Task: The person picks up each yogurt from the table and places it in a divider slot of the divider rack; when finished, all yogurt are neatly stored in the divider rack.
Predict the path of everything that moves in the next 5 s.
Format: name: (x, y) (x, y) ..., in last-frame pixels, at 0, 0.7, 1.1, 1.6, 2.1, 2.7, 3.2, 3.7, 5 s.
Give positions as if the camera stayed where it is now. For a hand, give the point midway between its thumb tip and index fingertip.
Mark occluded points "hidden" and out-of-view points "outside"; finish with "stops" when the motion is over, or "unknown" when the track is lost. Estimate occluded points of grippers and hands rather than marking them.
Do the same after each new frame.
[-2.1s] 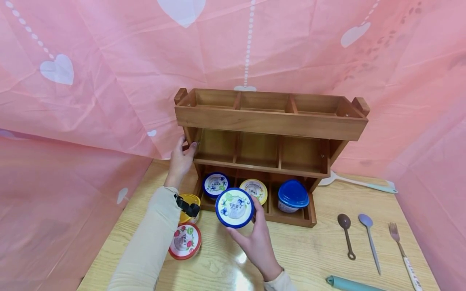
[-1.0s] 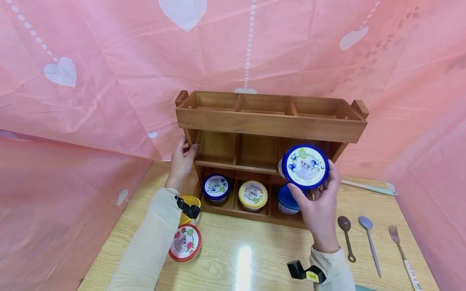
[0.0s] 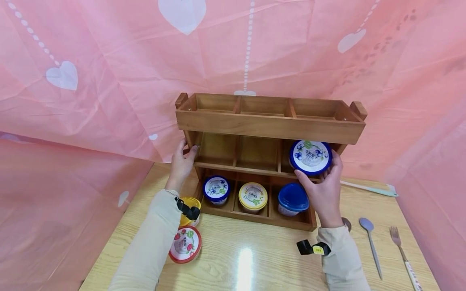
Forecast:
right hand: (322, 160) (315, 156) (316, 156) (318, 161) (322, 166) (309, 178) (281, 197) (243, 218) (202, 246)

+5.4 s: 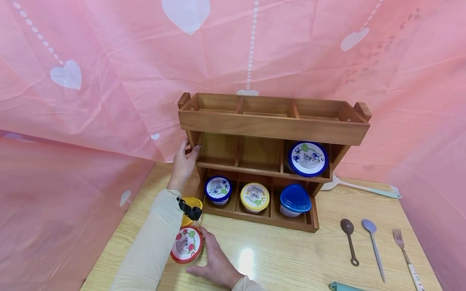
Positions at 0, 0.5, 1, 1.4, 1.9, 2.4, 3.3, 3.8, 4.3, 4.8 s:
round yogurt cup with red-rimmed lid: (186, 244) (187, 245) (187, 245) (190, 245) (200, 247) (220, 229) (251, 187) (261, 163) (261, 155) (259, 153)
right hand: (200, 246) (197, 244) (196, 242) (200, 244) (210, 246) (232, 231) (263, 189) (272, 167) (273, 157) (270, 155)

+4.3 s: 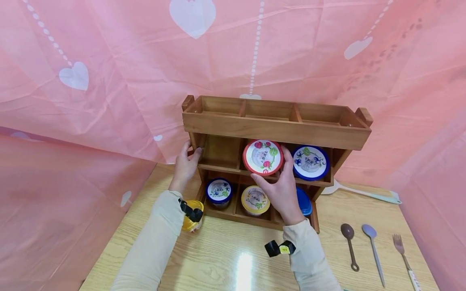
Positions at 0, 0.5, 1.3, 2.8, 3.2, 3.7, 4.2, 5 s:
right hand: (275, 160) (272, 157) (272, 159) (250, 205) (246, 206) (238, 208) (224, 212) (202, 216)

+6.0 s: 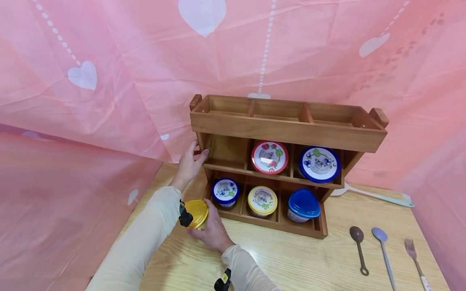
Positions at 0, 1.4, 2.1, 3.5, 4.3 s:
triangular yogurt cup with yellow lid: (195, 214) (215, 220) (229, 205) (223, 158) (222, 149)
right hand: (204, 214) (226, 221) (239, 207) (235, 161) (232, 149)

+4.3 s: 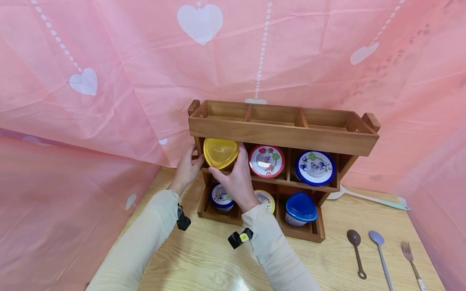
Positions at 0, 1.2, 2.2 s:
right hand: (230, 152) (230, 155) (246, 176)

